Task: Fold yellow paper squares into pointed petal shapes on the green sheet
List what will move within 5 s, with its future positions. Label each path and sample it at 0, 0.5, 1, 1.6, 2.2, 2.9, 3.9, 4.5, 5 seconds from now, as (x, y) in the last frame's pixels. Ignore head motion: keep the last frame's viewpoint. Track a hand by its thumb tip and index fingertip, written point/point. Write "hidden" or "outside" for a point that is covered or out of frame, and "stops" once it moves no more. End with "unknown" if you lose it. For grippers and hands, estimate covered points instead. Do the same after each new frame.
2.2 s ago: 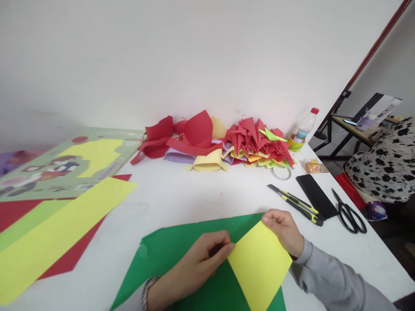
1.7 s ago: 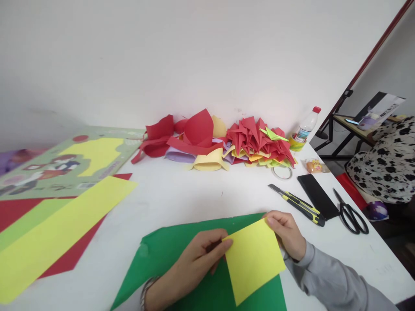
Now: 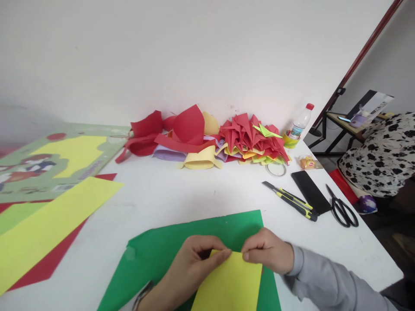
folded yellow paper square: (230, 285) (219, 270) (224, 273) (238, 287) (245, 271) (237, 272) (236, 267) (230, 279) (238, 296)
left hand: (233, 251)/(226, 268) (221, 234)/(214, 246) (228, 241)/(224, 252) (236, 259)/(232, 270) (228, 241)/(218, 251) (229, 245)/(225, 259) (233, 245)/(216, 263) (236, 257)/(228, 270) (241, 266)/(222, 281)
right hand: (240, 258)/(244, 269) (249, 228)/(253, 239) (244, 238)/(250, 243) (239, 263)/(245, 268) (247, 238)/(253, 244) (243, 243)/(245, 250) (243, 236)/(244, 244) (249, 236)/(245, 244) (234, 266)/(243, 275)

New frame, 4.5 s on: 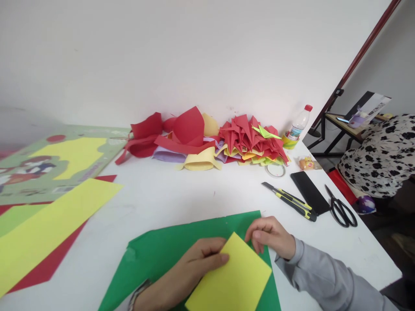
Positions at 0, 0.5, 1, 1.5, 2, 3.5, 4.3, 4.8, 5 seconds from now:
folded yellow paper square: (230, 279) (238, 296) (244, 274) (241, 259) (236, 233) (232, 264) (244, 252) (234, 233) (235, 228)
left hand: (236, 257)/(228, 271) (240, 266)/(222, 281) (228, 251)/(211, 267) (223, 234)/(206, 253) (217, 219)/(212, 229) (228, 231)/(220, 249) (230, 231)/(226, 241) (216, 214)/(216, 223) (216, 212)/(215, 221)
right hand: (249, 237)/(245, 245) (234, 266)/(243, 275) (250, 228)/(258, 238) (255, 216)/(258, 225) (258, 211)/(259, 212) (244, 228)/(241, 231) (244, 220)/(246, 220) (245, 207)/(243, 205) (241, 199)/(239, 200)

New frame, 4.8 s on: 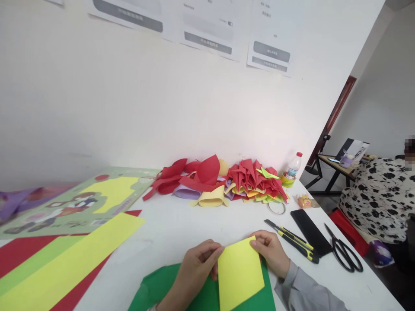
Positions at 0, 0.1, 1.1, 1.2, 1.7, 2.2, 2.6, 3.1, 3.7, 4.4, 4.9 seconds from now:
folded yellow paper square: (240, 270) (241, 265) (231, 258) (234, 257) (236, 258) (236, 260) (233, 245) (233, 242) (233, 232) (230, 239) (228, 270)
right hand: (250, 242)/(247, 242) (247, 234)/(244, 237) (243, 244)/(246, 252) (245, 240)/(247, 250) (247, 237)/(246, 248) (246, 240)/(247, 250) (248, 235)/(248, 249) (251, 229)/(249, 244) (250, 228)/(245, 241) (248, 231)/(245, 247) (243, 242)/(241, 261)

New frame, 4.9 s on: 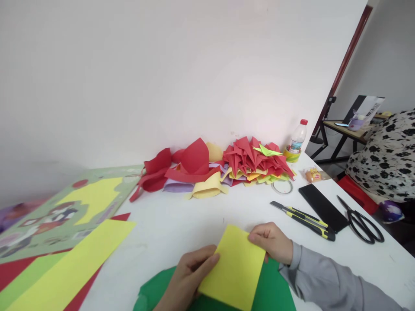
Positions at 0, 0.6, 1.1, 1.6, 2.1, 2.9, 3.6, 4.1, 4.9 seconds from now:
folded yellow paper square: (233, 267) (235, 288) (243, 294) (252, 301) (249, 299) (243, 291) (236, 278) (226, 280) (254, 301)
left hand: (225, 252)/(223, 268) (228, 253)/(226, 265) (232, 258)/(225, 277) (239, 270)/(229, 287) (234, 262)/(224, 282) (224, 255)/(209, 276) (217, 243)/(210, 256) (218, 244)/(211, 255) (243, 267)/(231, 285)
right hand: (247, 236)/(249, 251) (239, 260)/(242, 267) (239, 265)/(241, 270) (240, 275)/(239, 280) (238, 269)/(241, 275) (244, 252)/(250, 252) (250, 231)/(256, 237) (248, 242)/(254, 246) (239, 276)/(244, 276)

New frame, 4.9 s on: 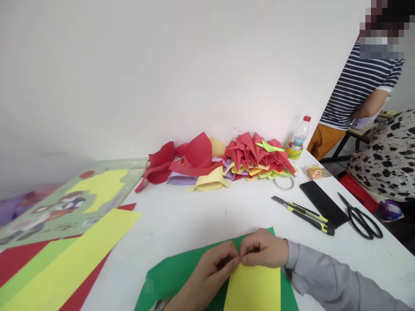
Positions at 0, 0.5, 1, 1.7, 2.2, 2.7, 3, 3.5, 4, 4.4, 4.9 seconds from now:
folded yellow paper square: (254, 289) (229, 281) (221, 275) (253, 292) (256, 290) (258, 288) (254, 291) (256, 289) (253, 281) (254, 269) (254, 259)
left hand: (244, 257)/(232, 273) (226, 242)/(213, 253) (220, 235)/(207, 250) (245, 258)/(233, 275) (242, 257)/(231, 274) (241, 259)/(228, 276) (242, 260)/(229, 276) (242, 255)/(231, 271) (240, 257)/(228, 272) (236, 252)/(224, 267) (228, 246)/(221, 260)
right hand: (240, 265)/(245, 266) (247, 252)/(250, 254) (255, 230)/(259, 239) (240, 271)/(244, 264) (242, 268)/(245, 261) (241, 265)/(246, 260) (238, 269)/(243, 266) (238, 262)/(244, 262) (243, 242)/(247, 244) (249, 226)/(252, 229) (254, 217)/(257, 220)

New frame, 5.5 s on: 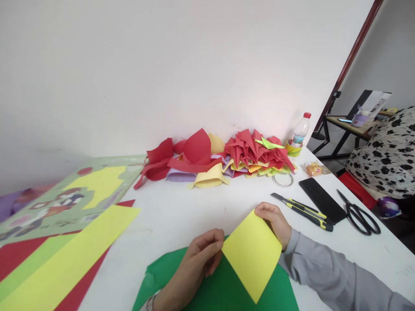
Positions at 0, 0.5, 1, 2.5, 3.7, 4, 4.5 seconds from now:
folded yellow paper square: (253, 253) (252, 253) (248, 255) (231, 220) (229, 217) stops
left hand: (225, 239)/(218, 253) (225, 240)/(218, 254) (226, 235)/(223, 255) (233, 237)/(227, 256) (231, 236)/(228, 247) (226, 230)/(224, 247) (223, 226)/(222, 244)
right hand: (254, 213)/(256, 215) (253, 213)/(256, 215) (251, 214)/(254, 217) (251, 212)/(249, 221) (256, 209)/(253, 217) (255, 213)/(252, 222) (254, 213)/(253, 227)

